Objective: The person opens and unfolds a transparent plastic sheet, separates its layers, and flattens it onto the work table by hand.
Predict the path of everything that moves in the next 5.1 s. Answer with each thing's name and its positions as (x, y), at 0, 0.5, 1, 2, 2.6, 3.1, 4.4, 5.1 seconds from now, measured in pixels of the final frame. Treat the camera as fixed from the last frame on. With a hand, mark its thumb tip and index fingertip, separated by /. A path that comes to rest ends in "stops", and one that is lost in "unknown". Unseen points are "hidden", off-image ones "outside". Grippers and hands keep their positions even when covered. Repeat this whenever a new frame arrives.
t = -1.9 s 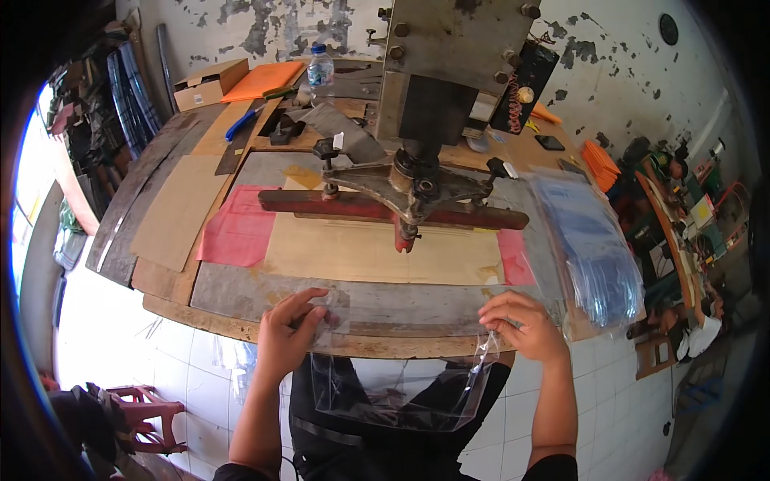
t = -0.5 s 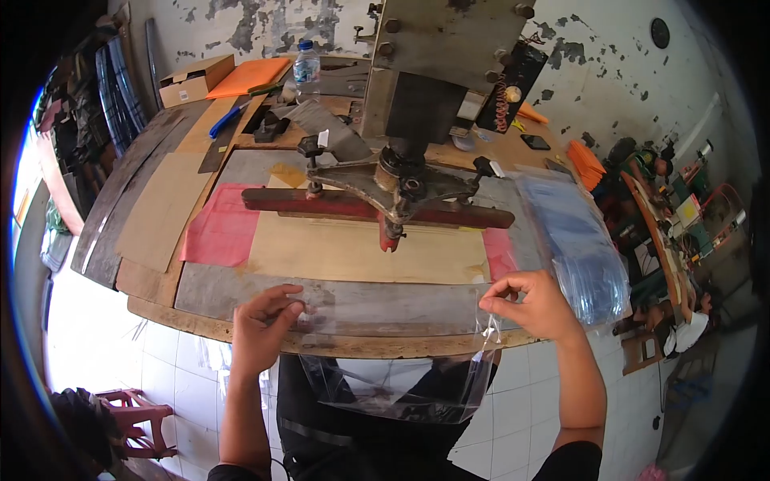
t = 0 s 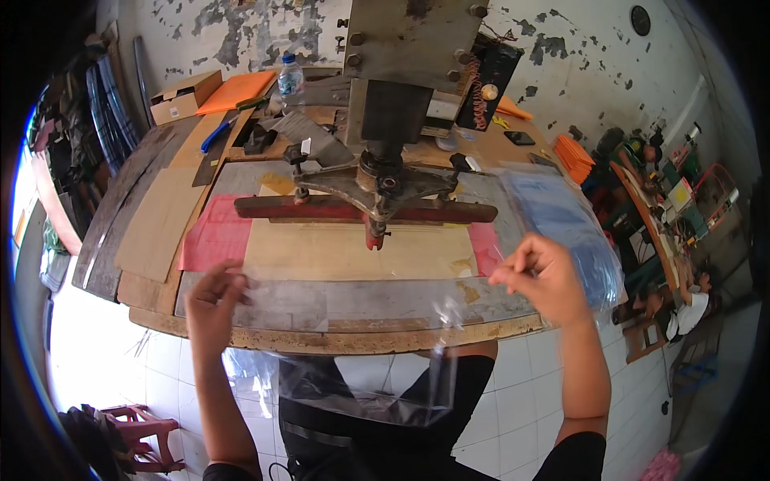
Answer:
transparent plastic sheet pouch: (349, 349) (352, 352) (353, 351) (369, 346) (373, 347) (380, 354) (377, 325) (376, 309)
left hand: (247, 284)/(246, 266) (252, 283)/(251, 266) (254, 287)/(252, 270) (251, 282)/(251, 264) (263, 288)/(262, 271) (292, 326)/(293, 326) (296, 254)/(289, 251) (298, 254)/(298, 247)
right hand: (495, 276)/(498, 264) (440, 313)/(434, 294) (448, 319)/(445, 310) (465, 289)/(467, 276) (468, 294)/(463, 282) (466, 321)/(466, 316) (443, 248)/(448, 251) (439, 252)/(438, 246)

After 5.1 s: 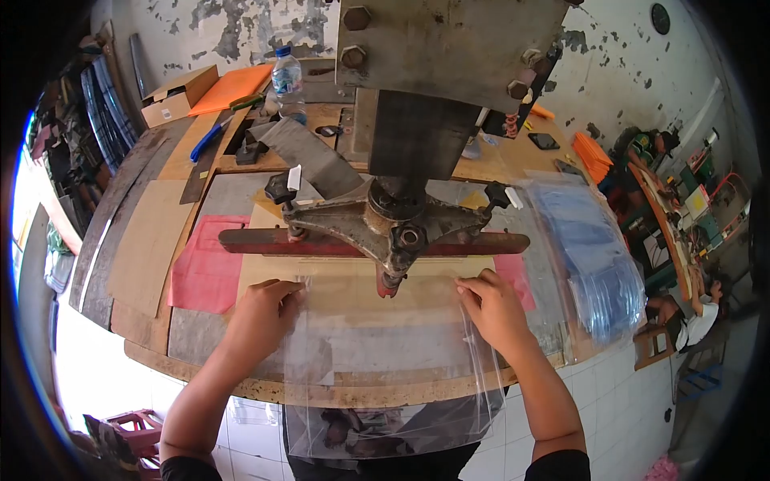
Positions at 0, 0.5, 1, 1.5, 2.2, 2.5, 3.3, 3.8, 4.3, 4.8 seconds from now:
transparent plastic sheet pouch: (387, 361) (392, 350) (387, 349) (383, 344) (386, 347) (384, 344) (385, 344) (385, 348) (385, 355) (392, 362)
left hand: (296, 297)/(296, 287) (298, 280)/(303, 271) (296, 284)/(302, 271) (298, 285)/(306, 268) (303, 285)/(308, 271) (299, 290)/(293, 278) (305, 291)/(298, 277) (305, 291)/(298, 273) (306, 293)/(299, 277) (290, 361)/(287, 341)
right hand: (461, 291)/(460, 283) (467, 275)/(463, 265) (467, 277)/(463, 266) (467, 275)/(463, 263) (465, 276)/(462, 267) (466, 276)/(461, 265) (465, 276)/(461, 264) (466, 275)/(462, 264) (467, 285)/(466, 273) (497, 330)/(496, 316)

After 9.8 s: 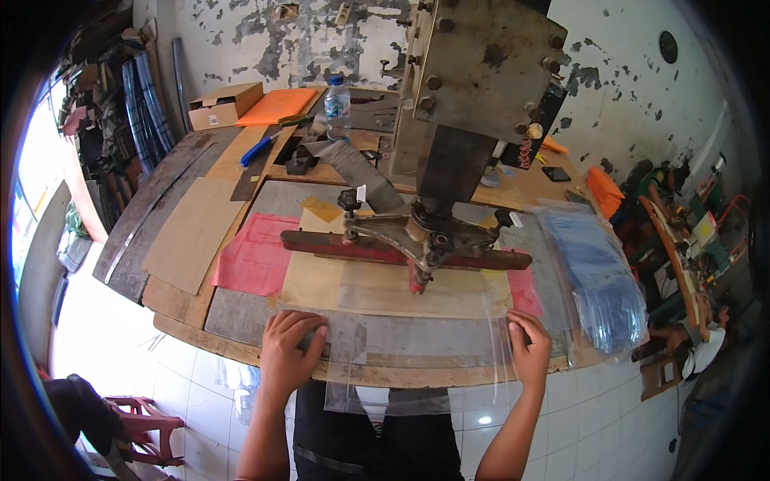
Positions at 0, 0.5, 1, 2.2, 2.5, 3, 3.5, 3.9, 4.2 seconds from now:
transparent plastic sheet pouch: (416, 340) (413, 339) (416, 339) (413, 358) (415, 357) (412, 355) (432, 272) (439, 209) (431, 209)
left hand: (323, 331)/(323, 322) (322, 333)/(319, 322) (320, 334)/(317, 325) (325, 312)/(324, 306) (325, 314)/(321, 303) (325, 311)/(322, 298) (279, 181)/(289, 157) (282, 84)/(314, 97) (318, 92)/(330, 98)
right hand: (513, 323)/(512, 315) (510, 320)/(512, 307) (493, 289)/(498, 295) (514, 320)/(512, 318) (512, 317)/(510, 318) (510, 320)/(511, 312) (603, 223)/(599, 199) (614, 154)/(606, 150) (597, 147)/(585, 152)

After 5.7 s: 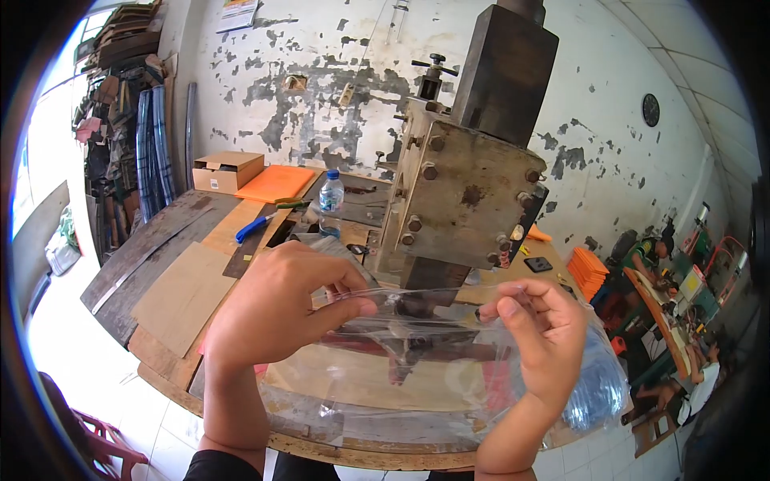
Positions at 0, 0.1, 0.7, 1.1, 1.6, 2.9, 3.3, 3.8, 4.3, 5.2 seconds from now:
transparent plastic sheet pouch: (409, 367) (410, 367) (408, 361) (413, 372) (413, 344) (338, 171) (327, 164) (339, 191) (376, 223) (520, 352)
left hand: (367, 309)/(353, 298) (368, 310)/(352, 298) (358, 298)/(350, 294) (353, 348)/(346, 336) (441, 400)/(441, 332) (117, 171)/(141, 137) (106, 191)/(121, 164) (126, 168)/(150, 147) (150, 155)/(164, 135) (406, 283)/(408, 217)
right hand: (500, 302)/(501, 288) (500, 304)/(501, 289) (495, 303)/(515, 271) (486, 361)/(501, 284) (458, 368)/(507, 289) (431, 443)/(432, 421) (417, 396)/(408, 379) (509, 363)/(512, 346) (520, 381)/(512, 388) (432, 359)/(442, 307)

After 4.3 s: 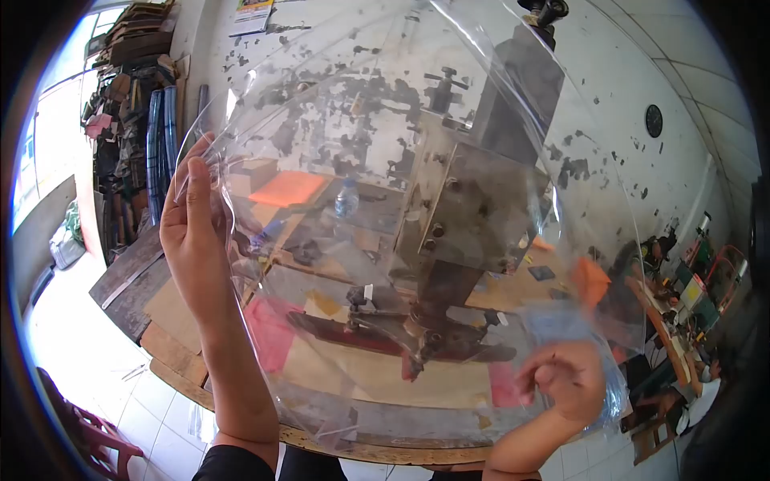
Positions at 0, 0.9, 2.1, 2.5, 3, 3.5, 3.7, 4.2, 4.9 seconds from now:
transparent plastic sheet pouch: (415, 228) (529, 336) (533, 341) (551, 341) (548, 350) (546, 355) (546, 355) (527, 354) (531, 356)
left hand: (196, 156)/(207, 138) (439, 278)/(440, 225) (435, 294)/(436, 280) (456, 319)/(454, 310) (474, 335)/(468, 325) (468, 344)/(462, 334) (469, 347)/(463, 338) (487, 335)/(458, 306) (465, 308)/(458, 304)
right hand: (528, 368)/(520, 376) (455, 345)/(465, 300) (454, 312)/(454, 286) (469, 312)/(481, 274) (489, 310)/(500, 277) (473, 325)/(482, 295) (478, 322)/(480, 291) (453, 318)/(463, 290) (462, 308)/(474, 276)

